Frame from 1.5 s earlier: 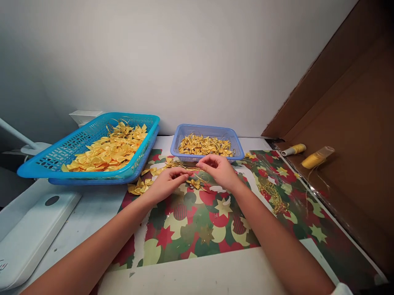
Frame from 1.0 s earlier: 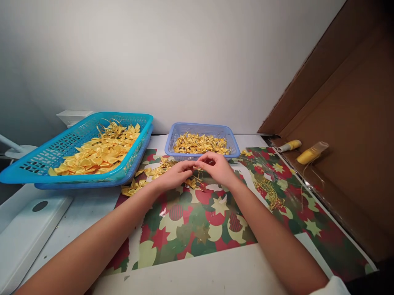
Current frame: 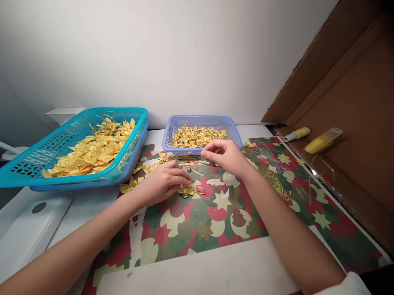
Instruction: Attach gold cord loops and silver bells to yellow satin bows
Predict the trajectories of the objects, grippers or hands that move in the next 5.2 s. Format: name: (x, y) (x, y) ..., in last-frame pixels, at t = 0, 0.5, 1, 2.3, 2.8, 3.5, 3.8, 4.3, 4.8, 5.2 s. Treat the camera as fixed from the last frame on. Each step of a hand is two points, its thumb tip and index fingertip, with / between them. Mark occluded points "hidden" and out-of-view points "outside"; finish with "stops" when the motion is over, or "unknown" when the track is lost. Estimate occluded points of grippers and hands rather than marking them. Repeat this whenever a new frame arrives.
thin gold thread: (196, 167) (200, 164) (201, 172) (192, 172) (188, 172) (186, 170) (184, 167) stops
left hand: (183, 181)/(193, 187) (205, 166)/(204, 170) (203, 163)/(203, 169) (195, 163)/(196, 168) (190, 158)/(192, 165) (186, 152)/(188, 157) (185, 149)/(186, 154) (182, 148)/(185, 152) (181, 147)/(183, 152) (179, 146)/(181, 151)
right hand: (200, 153)/(203, 156) (198, 157)/(198, 160) (197, 203)/(196, 197) (192, 182)/(192, 186) (191, 184)/(191, 189) (191, 187)/(190, 191) (192, 190)/(190, 194) (192, 191)/(189, 196) stops

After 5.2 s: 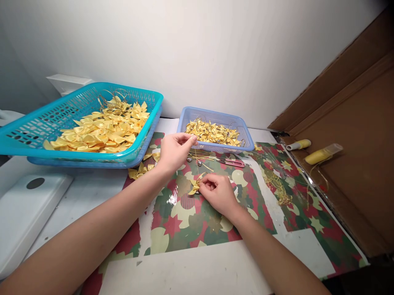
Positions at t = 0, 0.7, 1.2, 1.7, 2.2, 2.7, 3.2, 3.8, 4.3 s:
yellow satin bow with bell and gold loop: (195, 188) (196, 187) (201, 196) (206, 201) (205, 199) (201, 201) (197, 197) (198, 198) (197, 200)
thin gold thread: (197, 160) (200, 165) (190, 189) (197, 188) (203, 186) hidden hidden hidden hidden
left hand: (198, 137)/(197, 144) (198, 144)/(198, 150) (163, 191)/(157, 197) (204, 194)/(205, 193) (202, 190)/(199, 202) (198, 190)/(194, 200) stops
right hand: (203, 186)/(200, 191) (203, 184)/(201, 189) (210, 193)/(209, 198) (211, 196)/(214, 203) (215, 188)/(209, 192) (203, 195)/(197, 199) (202, 194)/(197, 196) (204, 197)/(201, 201) (203, 196)/(201, 201)

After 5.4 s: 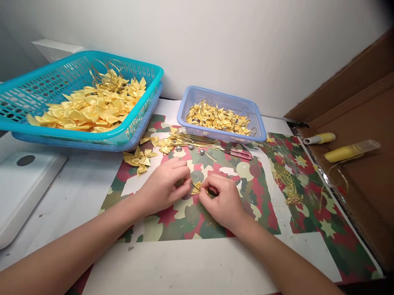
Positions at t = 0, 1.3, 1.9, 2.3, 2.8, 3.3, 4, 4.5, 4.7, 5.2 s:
yellow satin bow with bell and gold loop: (197, 188) (192, 183) (188, 182) (187, 183) (189, 180) (192, 180) (193, 179) (198, 174) (221, 165) (232, 166)
pink thread snips: (239, 153) (212, 178) (208, 178) (207, 187) (210, 181) (206, 180) (228, 166) (240, 170) stops
thin gold thread: hidden (185, 191) (183, 191) (182, 193) (182, 192) (183, 191) (177, 189) (181, 180) (192, 182) (188, 191)
left hand: (188, 178)/(182, 188) (187, 168)/(182, 180) (187, 167)/(182, 179) (186, 167)/(181, 179) (185, 167)/(181, 178) (185, 167)/(180, 178) (179, 162)/(173, 175) (175, 167)/(168, 181) (182, 187)/(166, 197) (185, 193)/(178, 199)
right hand: (203, 191)/(205, 197) (212, 179)/(220, 183) (209, 178)/(217, 182) (206, 185)/(218, 192) (210, 181)/(224, 189) (206, 179)/(217, 187) (224, 165)/(229, 171) (200, 177)/(198, 179) (224, 162)/(221, 168) (232, 162)/(228, 165)

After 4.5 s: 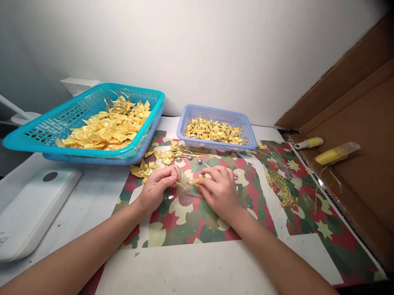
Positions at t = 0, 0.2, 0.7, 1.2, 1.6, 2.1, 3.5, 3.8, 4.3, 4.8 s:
yellow satin bow with bell and gold loop: (196, 181) (216, 172) (225, 172) (210, 182) (206, 183) (208, 187) (208, 191) (209, 190) (208, 194) (206, 197)
thin gold thread: (182, 187) (193, 189) (193, 199) hidden hidden hidden hidden hidden hidden hidden
left hand: (176, 176)/(170, 189) (183, 193)/(169, 203) (185, 199)/(180, 205) (206, 183)/(196, 199) (200, 189)/(191, 203) (201, 193)/(192, 206) (203, 196)/(199, 203) (205, 195)/(200, 203) (206, 195)/(200, 204) (204, 190)/(198, 202)
right hand: (199, 184)/(197, 186) (219, 169)/(217, 175) (226, 169)/(222, 172) (216, 187)/(210, 184) (210, 190)/(207, 190) (212, 190)/(211, 197) (213, 191)/(215, 202) (212, 192)/(214, 203) (214, 195)/(214, 202) (212, 192)/(209, 194)

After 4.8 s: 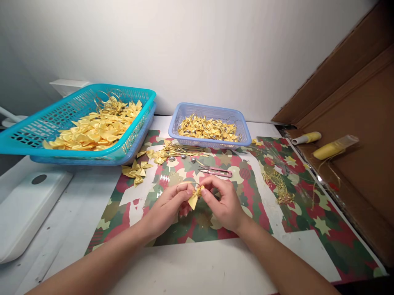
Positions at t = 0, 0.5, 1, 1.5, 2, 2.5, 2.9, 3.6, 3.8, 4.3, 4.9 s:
yellow satin bow with bell and gold loop: (195, 196) (195, 194) (197, 194) (198, 182) (200, 102) hidden hidden hidden hidden hidden hidden
thin gold thread: hidden hidden hidden (189, 217) (189, 217) (189, 217) (189, 217) (193, 223) (206, 210) (211, 198) (210, 199)
left hand: (194, 188)/(189, 201) (195, 191)/(185, 205) (193, 194)/(186, 208) (191, 184)/(186, 196) (203, 104)/(199, 101) (209, 104)/(206, 98) (157, 189)/(157, 187) (189, 208)/(190, 205) (197, 191)/(190, 206) (199, 184)/(191, 199) (198, 185)/(190, 201)
right hand: (203, 190)/(200, 193) (205, 188)/(204, 192) (205, 191)/(209, 206) (205, 184)/(204, 197) (203, 185)/(202, 196) (200, 188)/(201, 199) (199, 186)/(198, 191) (195, 198)/(197, 202) (206, 187)/(205, 193) (205, 188)/(204, 190) (205, 188)/(205, 194)

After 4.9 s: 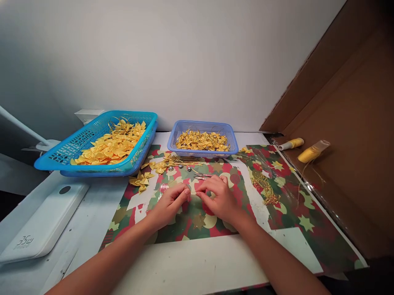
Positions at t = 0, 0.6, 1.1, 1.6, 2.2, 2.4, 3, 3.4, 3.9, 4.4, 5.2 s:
thin gold thread: (193, 194) (195, 194) (194, 194) (191, 193) (189, 194) (189, 194) (188, 194) (187, 195) (185, 195) (186, 194) (191, 194)
left hand: (191, 189)/(185, 203) (195, 197)/(197, 200) (195, 197)/(193, 205) (189, 196)/(186, 207) (186, 198)/(184, 207) (187, 198)/(183, 207) (187, 198)/(183, 206) (182, 192)/(187, 192) (182, 193)/(189, 190) (179, 189)/(182, 193) (186, 195)/(185, 192)
right hand: (197, 192)/(198, 197) (199, 194)/(197, 199) (196, 199)/(197, 201) (198, 195)/(202, 201) (198, 194)/(203, 200) (197, 195)/(203, 201) (196, 202)/(197, 203) (199, 201)/(203, 204) (187, 201)/(186, 210) (196, 199)/(194, 209) (198, 195)/(195, 203)

